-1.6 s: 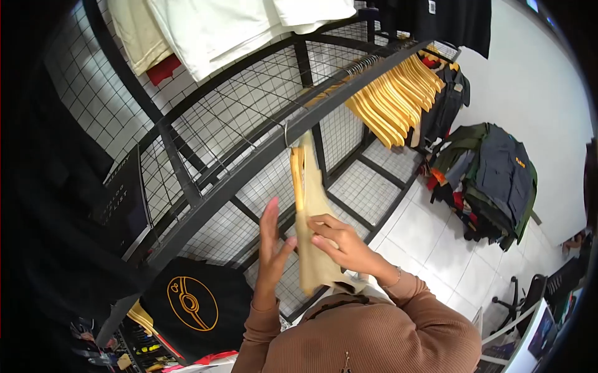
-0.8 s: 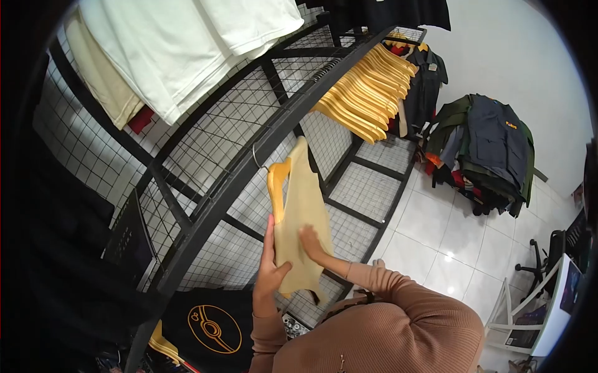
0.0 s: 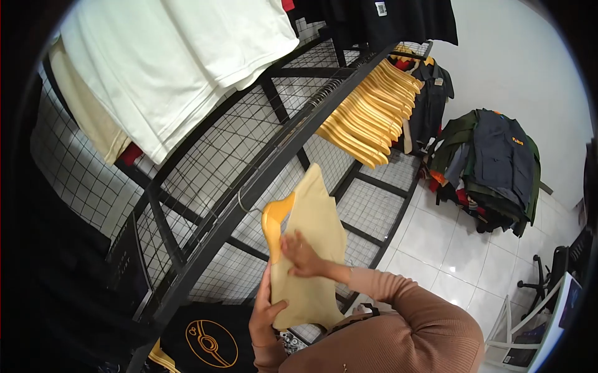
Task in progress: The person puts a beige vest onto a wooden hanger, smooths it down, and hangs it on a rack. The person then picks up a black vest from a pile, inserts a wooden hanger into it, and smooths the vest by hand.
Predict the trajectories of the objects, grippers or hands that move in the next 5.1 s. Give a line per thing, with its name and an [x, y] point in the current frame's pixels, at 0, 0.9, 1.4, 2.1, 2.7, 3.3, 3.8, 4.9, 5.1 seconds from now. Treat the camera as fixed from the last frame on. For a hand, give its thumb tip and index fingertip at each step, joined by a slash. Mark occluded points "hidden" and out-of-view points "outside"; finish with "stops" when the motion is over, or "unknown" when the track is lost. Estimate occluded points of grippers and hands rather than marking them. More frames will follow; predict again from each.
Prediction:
beige vest: [310, 250] [298, 239] [299, 246] [299, 246] [300, 239] [299, 246] [303, 243] [301, 238] [293, 232]
wooden hanger: [274, 218] [265, 221] [268, 221] [261, 227] [262, 213] [263, 210] [266, 209] [262, 248] [269, 234]
left hand: [286, 303]/[271, 259] [291, 296]/[267, 263] [295, 296]/[273, 260] [294, 299]/[268, 264] [299, 288]/[274, 255] [300, 289]/[274, 253] [301, 290]/[275, 252] [290, 293]/[269, 267] [285, 280]/[275, 256]
right hand: [286, 264]/[284, 235] [288, 182]/[288, 180] [284, 184]/[280, 183] [284, 174]/[284, 174] [295, 266]/[300, 251] [310, 299]/[311, 287] [304, 289]/[310, 277] [299, 230]/[307, 217] [300, 188]/[300, 175]

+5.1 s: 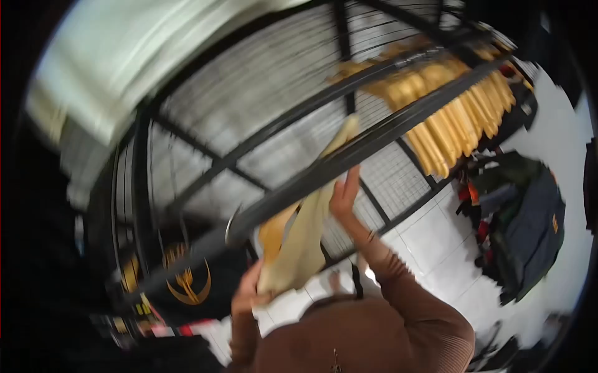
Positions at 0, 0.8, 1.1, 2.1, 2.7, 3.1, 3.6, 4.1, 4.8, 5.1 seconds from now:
beige vest: [303, 238] [296, 250] [289, 244] [297, 274] [310, 262] [309, 249] [314, 239] [306, 244] [300, 254] [298, 266]
wooden hanger: [272, 229] [289, 190] [285, 188] [279, 227] [275, 217] [272, 222] [273, 218] [271, 221] [274, 210] [277, 217]
left hand: [272, 297]/[272, 251] [258, 295]/[257, 252] [235, 246]/[236, 227] [280, 311]/[270, 271] [278, 314]/[270, 270] [278, 320]/[268, 273] [280, 312]/[271, 269] [278, 313]/[270, 271] [280, 314]/[271, 269] [283, 324]/[275, 269]
right hand: [334, 179]/[342, 156] [346, 120]/[341, 118] [342, 180]/[342, 183] [287, 303]/[287, 280] [286, 297]/[298, 269] [330, 241]/[330, 223] [316, 134]/[318, 130] [314, 142]/[317, 139] [310, 153]/[304, 138] [326, 235]/[336, 192]

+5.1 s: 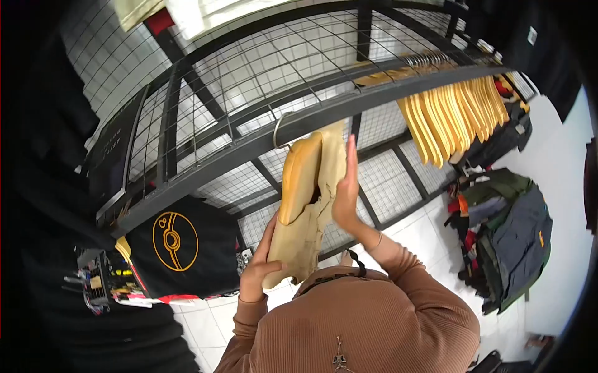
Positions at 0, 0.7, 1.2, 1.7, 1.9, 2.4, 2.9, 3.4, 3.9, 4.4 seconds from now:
beige vest: [310, 205] [307, 205] [308, 207] [307, 208] [309, 199] [313, 200] [320, 196] [303, 194] [312, 195] [314, 196]
wooden hanger: [297, 159] [301, 155] [305, 154] [305, 156] [302, 157] [293, 161] [287, 160] [284, 156] [296, 158] [308, 161]
left hand: [285, 270]/[283, 214] [276, 267]/[287, 213] [265, 265]/[281, 213] [264, 266]/[282, 213] [264, 265]/[279, 212] [263, 262]/[270, 217] [261, 251]/[260, 222] [237, 227]/[231, 217] [238, 218]/[234, 208] [237, 220]/[234, 207]
right hand: [341, 174]/[352, 143] [286, 248]/[307, 224] [282, 243]/[299, 220] [284, 246]/[301, 221] [294, 233]/[301, 221] [330, 130]/[327, 120] [347, 114]/[349, 118] [331, 199]/[318, 191] [282, 228]/[268, 225] [264, 231]/[251, 223]

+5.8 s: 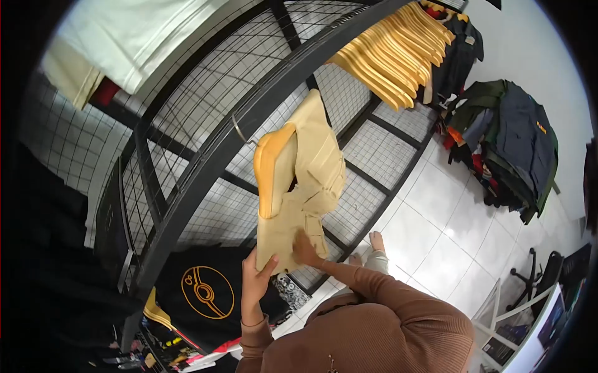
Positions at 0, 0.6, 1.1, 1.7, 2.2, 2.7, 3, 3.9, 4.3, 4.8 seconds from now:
beige vest: [301, 188] [306, 194] [308, 190] [304, 181] [308, 174] [306, 174] [304, 173] [299, 183] [301, 176] [301, 191]
wooden hanger: [268, 154] [266, 159] [259, 165] [256, 167] [258, 166] [256, 166] [258, 162] [270, 153] [283, 142] [293, 139]
left hand: [276, 255]/[272, 245] [273, 261]/[271, 253] [269, 257]/[261, 231] [267, 252]/[258, 230] [274, 245]/[265, 228] [274, 243]/[265, 229] [276, 241]/[267, 228] [272, 243]/[266, 227] [274, 253]/[270, 247] [270, 252]/[267, 249]
right hand: [292, 240]/[301, 223] [314, 226]/[323, 212] [313, 160]/[323, 147] [302, 101]/[304, 99] [300, 93]/[303, 94] [297, 100]/[298, 100] [284, 119]/[285, 119] [310, 109]/[305, 93] [258, 253]/[252, 240] [258, 279]/[244, 266]

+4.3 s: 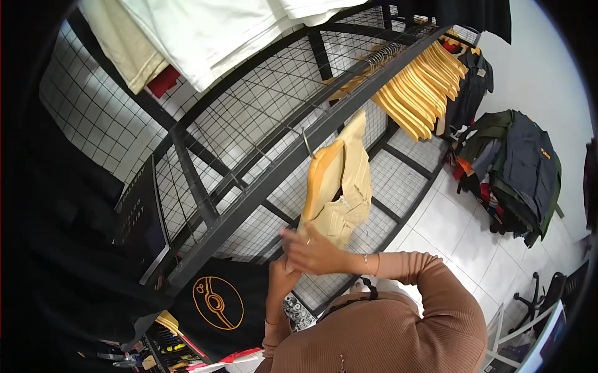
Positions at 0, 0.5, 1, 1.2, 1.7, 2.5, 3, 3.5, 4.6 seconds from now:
beige vest: [336, 194] [333, 208] [337, 210] [338, 208] [339, 203] [350, 187] [349, 188] [341, 195] [340, 196]
wooden hanger: [320, 162] [326, 161] [321, 164] [319, 167] [308, 175] [305, 182] [284, 202] [265, 213] [287, 184]
left hand: [303, 264]/[300, 259] [293, 266]/[291, 263] [287, 268]/[285, 260] [281, 258]/[274, 244] [290, 244]/[282, 241] [292, 246]/[284, 241] [296, 247]/[291, 248] [294, 251]/[284, 237] [299, 236]/[295, 230]
right hand: [292, 262]/[287, 250] [288, 288]/[277, 274] [287, 297]/[275, 282] [329, 230]/[318, 221] [372, 119]/[371, 126] [355, 139]/[350, 133] [368, 148]/[372, 131] [350, 171]/[356, 156] [359, 178]/[353, 178]

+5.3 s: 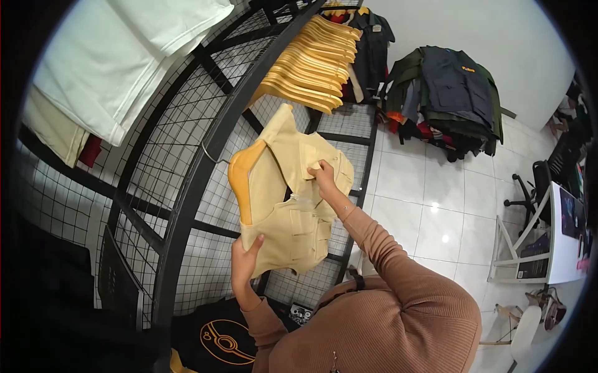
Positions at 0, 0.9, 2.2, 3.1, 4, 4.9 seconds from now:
beige vest: [293, 196] [260, 224] [278, 211] [274, 204] [277, 211] [281, 209]
wooden hanger: [241, 170] [232, 178] [240, 175] [235, 175] stops
left hand: [263, 235]/[262, 235] [258, 261]/[251, 232] [248, 264]/[255, 229] [277, 258]/[252, 229] [234, 250]/[217, 251] [224, 275]/[219, 272]
right hand: [307, 166]/[312, 166] [273, 251]/[279, 222] [295, 301]/[268, 292] [299, 271]/[270, 255] [265, 142]/[264, 138] [288, 126]/[284, 127]

